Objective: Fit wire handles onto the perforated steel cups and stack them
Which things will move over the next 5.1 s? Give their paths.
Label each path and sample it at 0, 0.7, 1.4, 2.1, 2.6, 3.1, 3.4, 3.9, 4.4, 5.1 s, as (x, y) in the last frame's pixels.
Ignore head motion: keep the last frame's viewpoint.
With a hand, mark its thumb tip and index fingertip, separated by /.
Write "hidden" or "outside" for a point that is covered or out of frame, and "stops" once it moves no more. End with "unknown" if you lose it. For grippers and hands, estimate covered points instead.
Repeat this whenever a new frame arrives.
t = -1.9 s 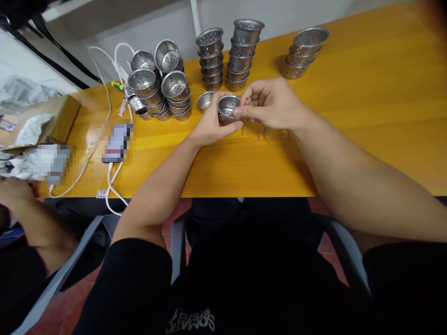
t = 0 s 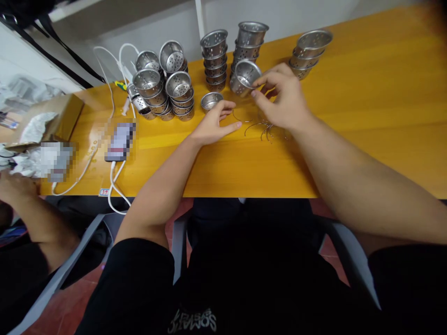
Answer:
perforated steel cup: (245, 77) (211, 95) (205, 91) stops
perforated steel cup: (314, 43) (314, 43) (314, 43) (319, 47) (321, 47) (324, 43) (315, 36) (236, 106) stops
curved wire handle: hidden hidden hidden hidden hidden hidden hidden hidden (270, 123) (270, 112)
left hand: (239, 126)/(235, 109) (240, 133)/(238, 118) (228, 124)/(225, 112) (229, 124)/(226, 111) (230, 124)/(227, 112) (229, 124)/(227, 112) (233, 124)/(231, 109) (244, 121)/(234, 91) (243, 120)/(232, 93) (243, 118)/(232, 90)
right hand: (244, 95)/(249, 90) (212, 104)/(218, 101) unknown

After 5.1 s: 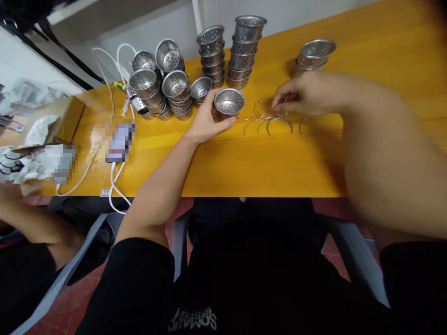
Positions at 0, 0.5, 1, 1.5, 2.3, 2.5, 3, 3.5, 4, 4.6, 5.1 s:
curved wire handle: (269, 109) (264, 94) (254, 92) (240, 96) (239, 107) (239, 106) (238, 111) hidden hidden hidden hidden
left hand: (240, 116)/(230, 88) (237, 123)/(227, 90) (236, 122)/(226, 88) (240, 123)/(232, 90) (237, 118)/(236, 97) (239, 123)/(236, 94) (240, 125)/(235, 98) (238, 123)/(232, 93) stops
right hand: (278, 110)/(275, 110) (260, 97)/(265, 95) (251, 88)/(253, 90) (237, 99)/(238, 99) (243, 115)/(243, 107) (243, 115)/(246, 108) (240, 121)/(244, 114) (239, 101)/(243, 98) (241, 106)/(239, 98) (243, 107)/(239, 106) (235, 128)/(226, 116)

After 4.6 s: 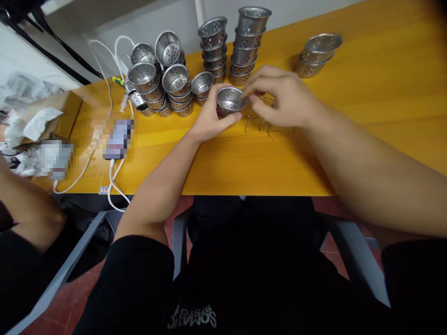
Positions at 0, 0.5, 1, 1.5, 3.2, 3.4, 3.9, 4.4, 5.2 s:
perforated steel cup: (203, 84) (203, 84) (203, 84) (204, 85) (226, 102) (227, 102) (226, 102) (223, 99) (206, 92)
perforated steel cup: (202, 99) (202, 99) (202, 99) (211, 99) (223, 109) (223, 108) (222, 109) (220, 106) (206, 99)
perforated steel cup: (230, 100) (231, 100) (231, 99) (242, 82) (229, 89) (230, 89) (230, 88) (225, 84) (203, 76)
left hand: (238, 117)/(232, 84) (243, 116)/(234, 85) (240, 112)/(230, 79) (230, 106)/(215, 82) (233, 109)/(227, 85) (234, 110)/(227, 83) (232, 109)/(220, 79) (226, 104)/(210, 73) (239, 120)/(234, 99)
right hand: (245, 103)/(241, 102) (237, 125)/(227, 112) (239, 120)/(244, 102) (248, 102)/(255, 89) (232, 106)/(234, 96) (234, 105)/(234, 99) (234, 110)/(232, 76) (237, 108)/(243, 82) (301, 59)/(306, 41)

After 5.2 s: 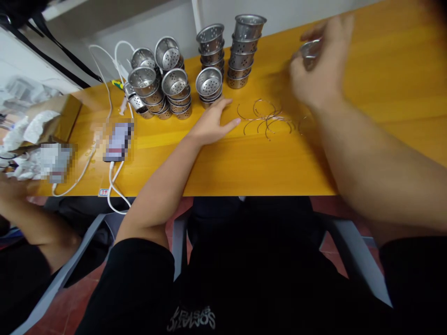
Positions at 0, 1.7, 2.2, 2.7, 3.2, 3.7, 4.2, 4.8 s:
perforated steel cup: (312, 50) (303, 58) (305, 58) (307, 58) (273, 71) (242, 104) (229, 101) (229, 102)
left hand: (238, 122)/(232, 101) (233, 122)/(231, 109) (232, 122)/(230, 109) (232, 122)/(230, 109) (240, 123)/(232, 86) (243, 123)/(238, 91) (239, 117)/(227, 88) (240, 117)/(227, 87)
right hand: (296, 64)/(300, 47) (288, 74)/(307, 70) unknown

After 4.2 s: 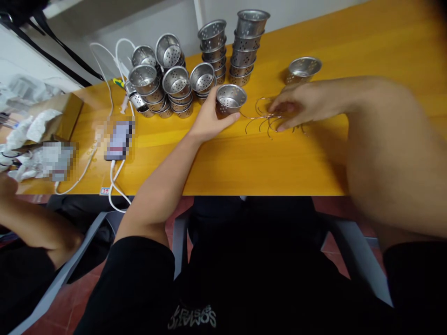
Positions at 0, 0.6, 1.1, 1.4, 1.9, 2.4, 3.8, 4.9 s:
curved wire handle: hidden (268, 109) (267, 102) (265, 100) (266, 87) (258, 88) (244, 101) hidden
left hand: (240, 115)/(228, 86) (241, 116)/(228, 85) (238, 111)/(225, 73) (236, 110)/(223, 70) (233, 108)/(226, 77) (235, 115)/(231, 85) (246, 125)/(239, 93) (242, 118)/(231, 80)
right hand: (277, 127)/(274, 117) (277, 117)/(274, 115) (273, 109)/(272, 105) (272, 105)/(270, 102) (261, 91)/(265, 83) (253, 86)/(260, 87) (244, 109)/(249, 103) (245, 106)/(241, 104)

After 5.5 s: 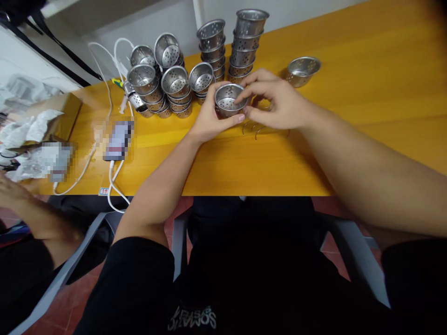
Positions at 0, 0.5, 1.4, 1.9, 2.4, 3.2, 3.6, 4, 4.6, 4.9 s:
perforated steel cup: (230, 100) (226, 58) (200, 71) stops
perforated steel cup: (302, 71) (302, 71) (302, 71) (302, 71) (286, 62) (226, 105) (227, 104) (227, 104) (227, 101) (229, 100)
curved wire handle: hidden hidden hidden hidden hidden (265, 108) (262, 112) (266, 106) (264, 90) (268, 82)
left hand: (242, 115)/(231, 78) (239, 118)/(232, 102) (239, 115)/(232, 102) (233, 117)/(232, 105) (233, 115)/(231, 102) (240, 118)/(228, 86) (239, 119)/(228, 87) (239, 118)/(227, 84) (238, 117)/(229, 85) (235, 117)/(230, 85)
right hand: (239, 118)/(236, 108) (230, 80)/(229, 72) (209, 83)/(207, 74) (312, 39)/(316, 9) (291, 77)/(294, 73) (266, 125)/(270, 108) (272, 110)/(271, 111) (274, 106)/(273, 104) (273, 96)/(272, 91) (268, 91)/(271, 87)

